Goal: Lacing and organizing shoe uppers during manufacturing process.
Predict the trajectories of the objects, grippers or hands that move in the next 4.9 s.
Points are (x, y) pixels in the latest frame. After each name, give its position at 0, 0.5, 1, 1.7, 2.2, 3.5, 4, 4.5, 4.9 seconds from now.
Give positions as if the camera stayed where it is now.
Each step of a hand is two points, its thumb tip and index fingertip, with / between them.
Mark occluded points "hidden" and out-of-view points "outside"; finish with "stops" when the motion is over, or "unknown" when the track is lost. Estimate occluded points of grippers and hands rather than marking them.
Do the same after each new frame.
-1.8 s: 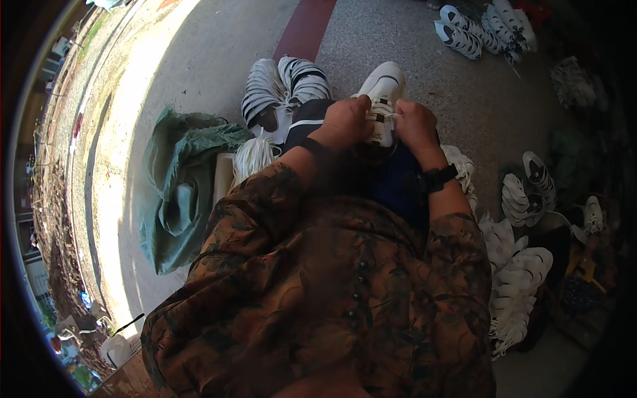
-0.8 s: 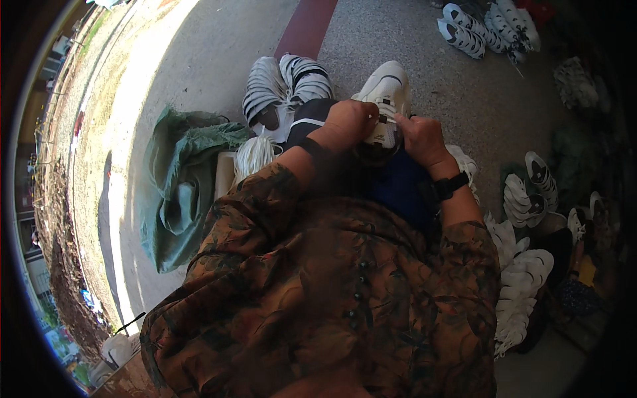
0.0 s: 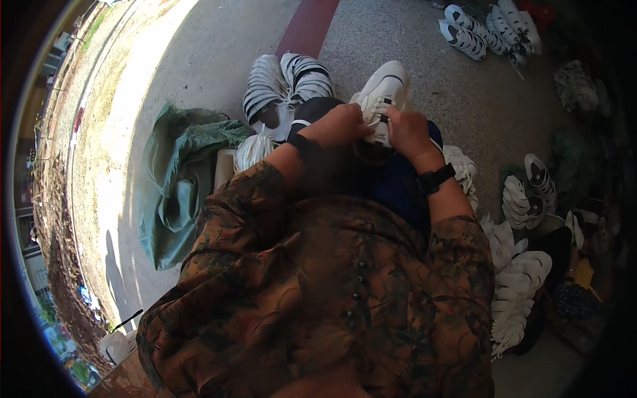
left hand: (370, 128)/(358, 119) (368, 110)/(363, 106) (348, 126)/(347, 123) (305, 114)/(306, 113) (227, 156)/(227, 157) (268, 144)/(270, 147) (238, 174)/(240, 176) (271, 140)/(272, 147) (375, 109)/(372, 111)
right hand: (391, 122)/(392, 118) (390, 119)/(391, 115) (395, 124)/(391, 119) (423, 143)/(419, 136) (473, 214)/(472, 217) (403, 122)/(405, 127) (401, 121)/(402, 125) (399, 130)/(403, 127) (406, 126)/(406, 121)

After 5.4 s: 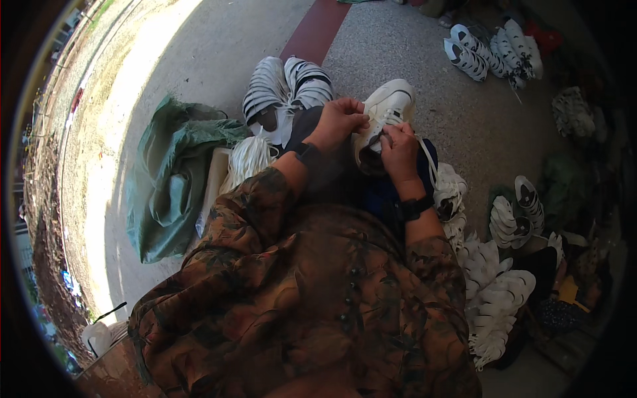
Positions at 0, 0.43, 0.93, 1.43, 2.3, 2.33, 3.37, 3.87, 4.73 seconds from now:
white shoelace: (388, 120) (387, 121) (387, 119) (387, 118) (398, 142) (399, 143) (404, 139) (379, 132) (380, 131)
left hand: (368, 117)/(365, 114) (371, 120)/(368, 116) (368, 126)/(362, 122) (359, 131)/(362, 127) (385, 137)/(383, 134) (385, 137)/(384, 135) (372, 141)/(370, 137) (265, 132)/(268, 125) (286, 122)/(288, 122)
right hand: (383, 138)/(385, 128) (377, 139)/(379, 126) (377, 135)/(376, 125) (372, 129)/(372, 130) (414, 167)/(416, 168) (414, 168)/(416, 169) (430, 167)/(429, 169) (445, 193)/(449, 187) (436, 174)/(437, 172)

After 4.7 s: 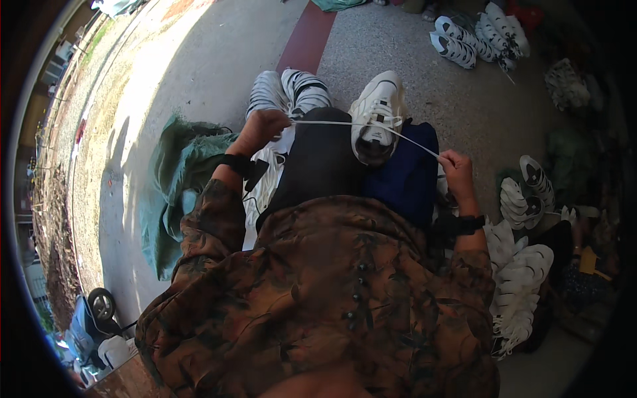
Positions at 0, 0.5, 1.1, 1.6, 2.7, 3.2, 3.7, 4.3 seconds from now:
white shoelace: (376, 123) (375, 125) (380, 124) (378, 121) (392, 119) (387, 122) stops
left hand: (288, 125)/(289, 126) (256, 152)/(256, 153) (354, 139)/(351, 142) (360, 128)/(356, 132) (387, 134)/(388, 126) (367, 137)/(366, 138) (360, 117)/(356, 117) (361, 122)/(359, 118)
right hand: (437, 157)/(437, 156) (481, 188)/(482, 190) (400, 141)/(404, 145) (399, 129)/(402, 133) (397, 133)/(397, 135) (379, 135)/(383, 135) (368, 137)/(366, 134) (366, 138)/(365, 128)

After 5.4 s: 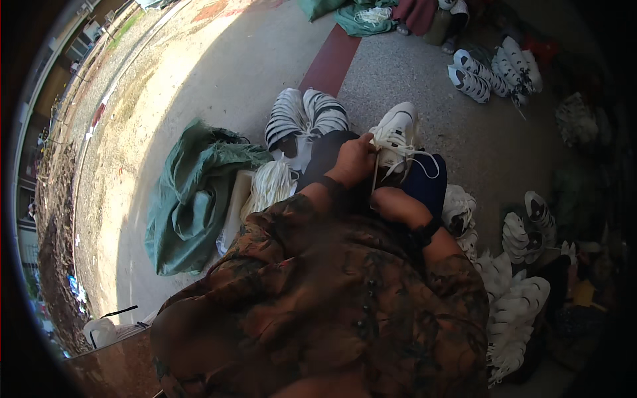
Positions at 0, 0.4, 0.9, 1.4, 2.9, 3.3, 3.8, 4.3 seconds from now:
white shoe upper: (394, 141) (394, 138) (435, 144) (394, 137) (399, 141) (402, 147) (404, 159) (408, 169)
white shoelace: (392, 147) (394, 148) (396, 141) (398, 134) (423, 148) (418, 152) (423, 165) (426, 177)
stack of laced white shoe uppers: (386, 149) (386, 149) (395, 144) (394, 142) (396, 151) (396, 157) (397, 168) (400, 175)
white tying lace: hidden hidden hidden hidden hidden (306, 137) (306, 137) (339, 128)
left hand: (373, 153)/(373, 138) (372, 151)/(365, 128) (376, 152)/(377, 140) (354, 136)/(359, 129) (350, 114)/(351, 112) (297, 152)/(297, 150) (351, 147)/(356, 142) (337, 154)/(334, 157)
right hand: (378, 205)/(376, 203) (376, 188)/(376, 181) (437, 166)/(443, 150) (381, 173)/(385, 160) (392, 177)/(398, 167) (394, 190)/(399, 176) (399, 203)/(404, 182) (402, 211)/(400, 186)

